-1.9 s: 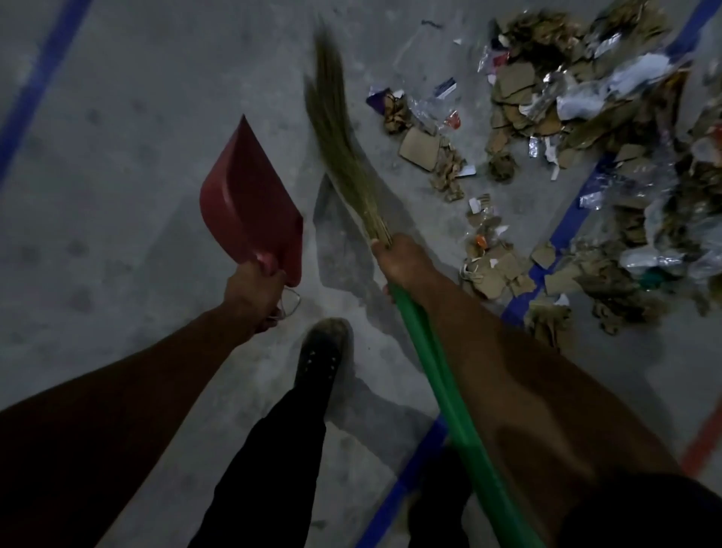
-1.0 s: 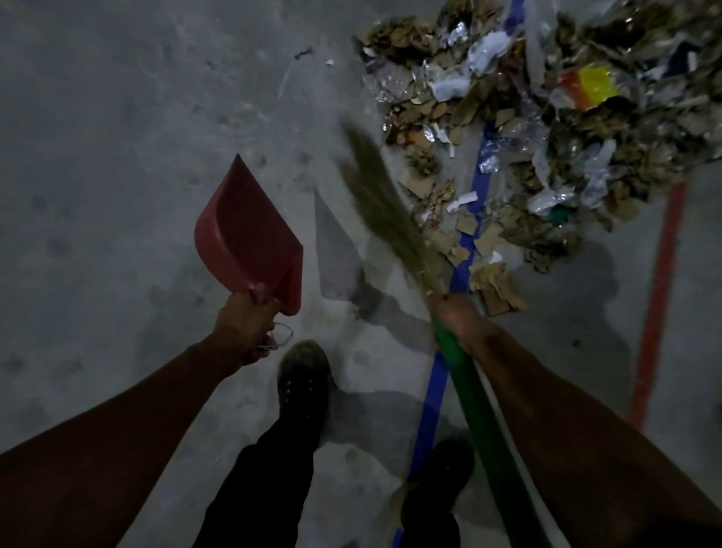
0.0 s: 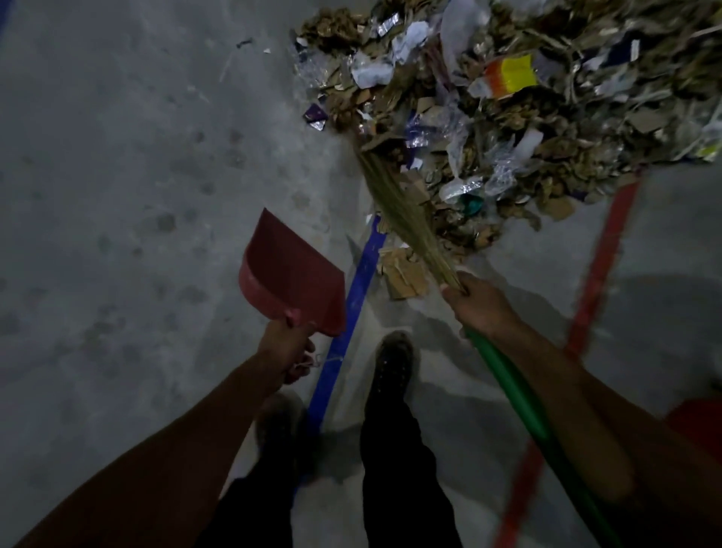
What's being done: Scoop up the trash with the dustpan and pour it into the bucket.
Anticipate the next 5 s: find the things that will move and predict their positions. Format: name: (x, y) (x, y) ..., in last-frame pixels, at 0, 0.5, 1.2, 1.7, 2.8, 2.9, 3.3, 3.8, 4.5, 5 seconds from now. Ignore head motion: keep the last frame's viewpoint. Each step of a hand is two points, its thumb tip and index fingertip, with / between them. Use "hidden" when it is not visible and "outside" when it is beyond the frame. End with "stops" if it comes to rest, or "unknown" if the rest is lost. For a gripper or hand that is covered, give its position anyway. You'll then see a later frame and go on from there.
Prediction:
red plastic dustpan: (292, 277) (331, 339) (392, 395) (408, 340) (439, 288) (440, 288) (440, 282) (428, 286) (425, 289) (429, 283)
grass broom with green handle: (463, 299) (495, 378) (534, 431) (549, 317) (593, 229) (605, 209) (560, 256) (540, 228) (547, 232) (521, 285)
pile of cardboard and plastic scraps: (508, 113) (527, 160) (527, 160) (520, 180) (518, 139) (516, 139) (520, 142) (509, 149) (514, 159) (525, 155)
left hand: (315, 320)/(310, 334) (343, 365)/(351, 392) (391, 450)/(390, 442) (409, 387)/(405, 392) (445, 322)/(437, 326) (445, 322)/(438, 325) (450, 313)/(443, 320) (433, 320)/(422, 319) (429, 322)/(416, 317) (431, 310)/(422, 308)
right hand: (441, 283)/(442, 285) (477, 380)/(477, 359) (517, 426)/(527, 414) (530, 312)/(536, 292) (574, 223)/(585, 201) (579, 202)/(592, 189) (547, 258)/(553, 244) (526, 225)/(530, 216) (534, 237)/(538, 226) (523, 292)/(518, 263)

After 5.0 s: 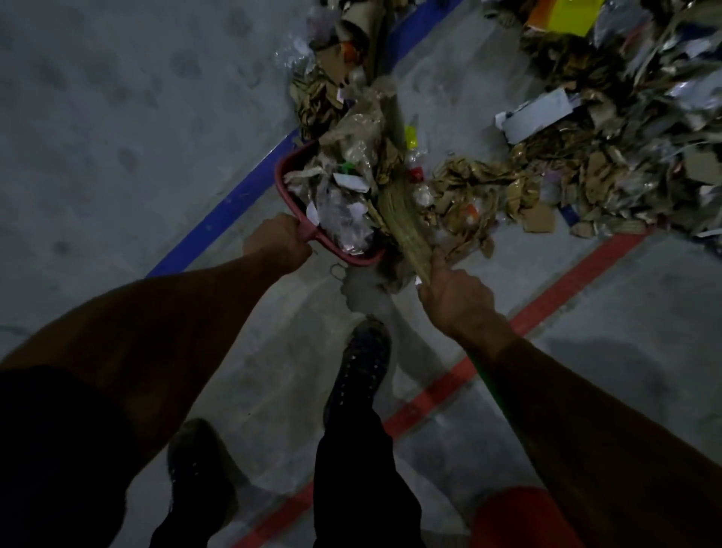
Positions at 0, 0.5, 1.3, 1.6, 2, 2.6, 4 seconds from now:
red plastic dustpan: (325, 211) (340, 232) hidden outside outside outside hidden
grass broom with green handle: (426, 271) (457, 386) hidden hidden outside outside hidden
pile of cardboard and plastic scraps: (541, 136) (582, 70) stops
left hand: (306, 245)/(300, 238) (296, 287)/(288, 276) unknown
right hand: (422, 280)/(440, 245) (443, 397)/(491, 345) unknown

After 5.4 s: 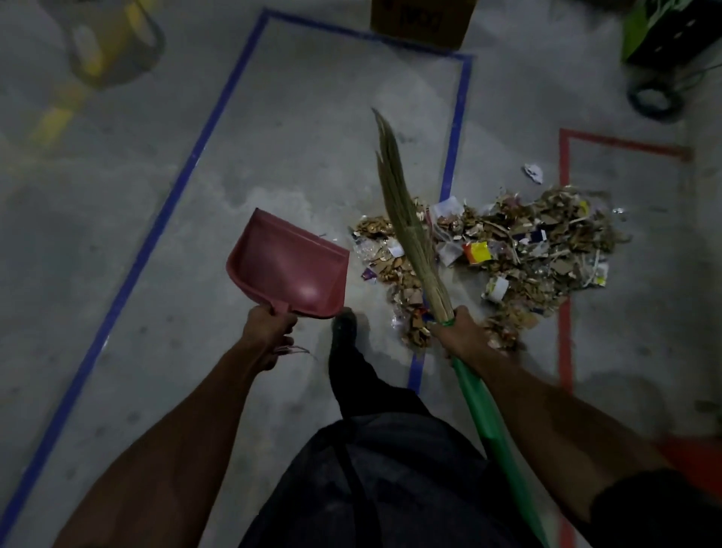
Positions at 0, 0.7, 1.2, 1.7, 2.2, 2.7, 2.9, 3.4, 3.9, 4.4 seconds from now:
red plastic dustpan: (290, 266) (265, 144) (282, 181) (308, 197) (342, 211) (370, 215) (363, 209) (341, 224) (333, 237) (348, 254)
grass broom with green handle: (447, 319) (360, 218) (317, 246) (365, 259) (402, 259) (459, 256) (428, 265) (417, 280) (398, 306) (402, 336)
pile of cardboard and plastic scraps: (496, 258) (496, 258) (496, 258) (467, 275) (474, 267) (506, 264) (501, 258) (493, 264) (475, 271) (477, 279)
left hand: (292, 324)/(292, 322) (261, 174)/(252, 174) (272, 203)/(268, 201) (299, 214)/(294, 215) (331, 229)/(329, 229) (360, 235)/(357, 238) (352, 232)/(348, 234) (328, 245)/(323, 243) (322, 256)/(315, 254) (336, 276)/(331, 278)
right hand: (427, 323)/(446, 318) (346, 222)/(358, 225) (312, 242)/(322, 252) (359, 255)/(364, 266) (399, 251)/(398, 257) (458, 247)/(454, 254) (428, 255)/(425, 263) (415, 272)/(413, 282) (392, 306)/(392, 312) (396, 337)/(399, 343)

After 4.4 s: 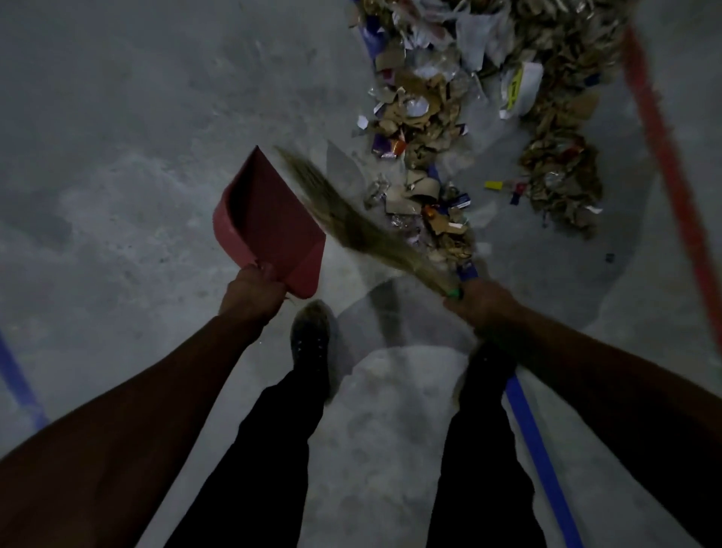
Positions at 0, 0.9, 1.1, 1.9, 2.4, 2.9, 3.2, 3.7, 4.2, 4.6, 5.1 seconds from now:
red plastic dustpan: (270, 226) (410, 279) (414, 275) (410, 305) (370, 295) (301, 242) (299, 212) (378, 197) outside outside outside
grass broom with green handle: (451, 290) (574, 212) (597, 207) (608, 280) (561, 223) (438, 222) (488, 161) (620, 256) outside outside outside
pile of cardboard and plastic scraps: (496, 96) (488, 98) (503, 84) (518, 70) (507, 42) (510, 25) (522, 11) outside stops
left hand: (281, 284)/(277, 289) (439, 315)/(427, 327) (441, 315)/(436, 327) (439, 339)/(442, 355) (404, 330)/(402, 341) (330, 282)/(333, 293) (322, 263)/(324, 273) (390, 272)/(391, 284) outside outside outside
right hand: (442, 299)/(454, 304) (567, 219)/(581, 222) (584, 210)/(589, 213) (598, 288)/(601, 291) (549, 227)/(552, 235) (427, 226)/(433, 234) (472, 160)/(476, 173) (601, 268)/(597, 240) outside outside outside

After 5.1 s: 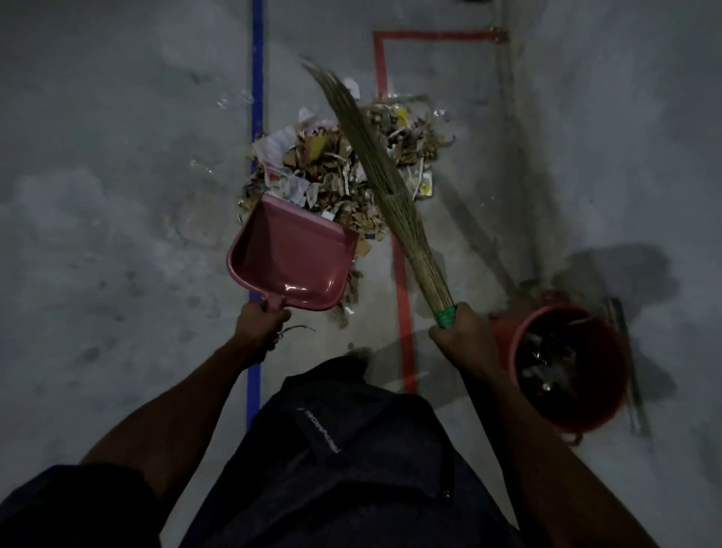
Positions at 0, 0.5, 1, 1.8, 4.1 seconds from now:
red plastic dustpan: (292, 255) (312, 272) (343, 331) (355, 366) (328, 252)
grass broom with green handle: (446, 315) (438, 225) (418, 260) (395, 306) (347, 194)
pile of cardboard and plastic scraps: (344, 164) (344, 164) (344, 164) (344, 164) (334, 179)
left hand: (286, 315)/(281, 319) (330, 322)/(325, 324) (367, 363)/(367, 366) (370, 388)/(370, 393) (338, 258)/(341, 269)
right hand: (434, 328)/(448, 322) (430, 239)/(439, 228) (415, 270)/(416, 258) (392, 314)/(393, 302) (351, 193)/(346, 188)

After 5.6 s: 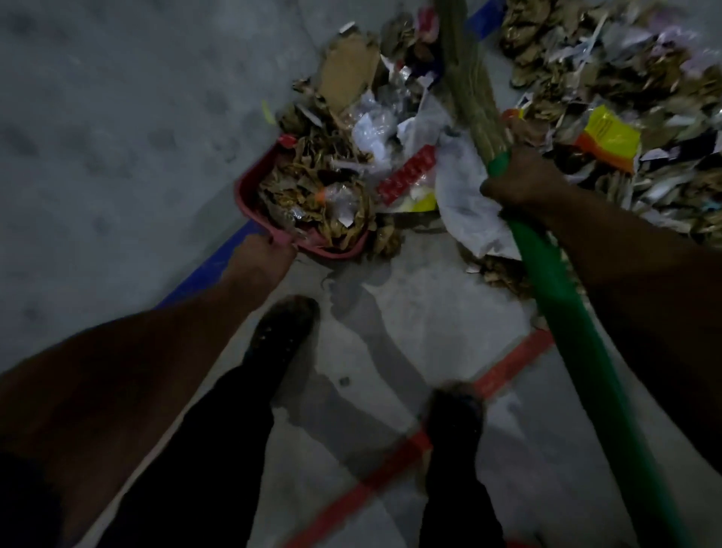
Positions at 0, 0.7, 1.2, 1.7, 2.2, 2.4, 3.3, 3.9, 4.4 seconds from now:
red plastic dustpan: (302, 203) (234, 170) (226, 147) (238, 147) (312, 193) (380, 328) hidden outside outside
grass broom with green handle: (502, 175) (422, 104) (375, 164) (338, 243) (394, 428) outside outside outside outside
pile of cardboard and plastic scraps: (530, 130) (440, 77) (454, 80) (593, 178) stops
left hand: (290, 241)/(281, 258) (219, 207)/(211, 226) (209, 183)/(195, 191) (216, 183)/(211, 185) (258, 262)/(251, 252) (256, 454)/(245, 405) unknown
right hand: (487, 182)/(500, 170) (404, 115)/(427, 88) (382, 193)/(391, 140) (345, 262)/(353, 212) (378, 454)/(441, 384) outside unknown

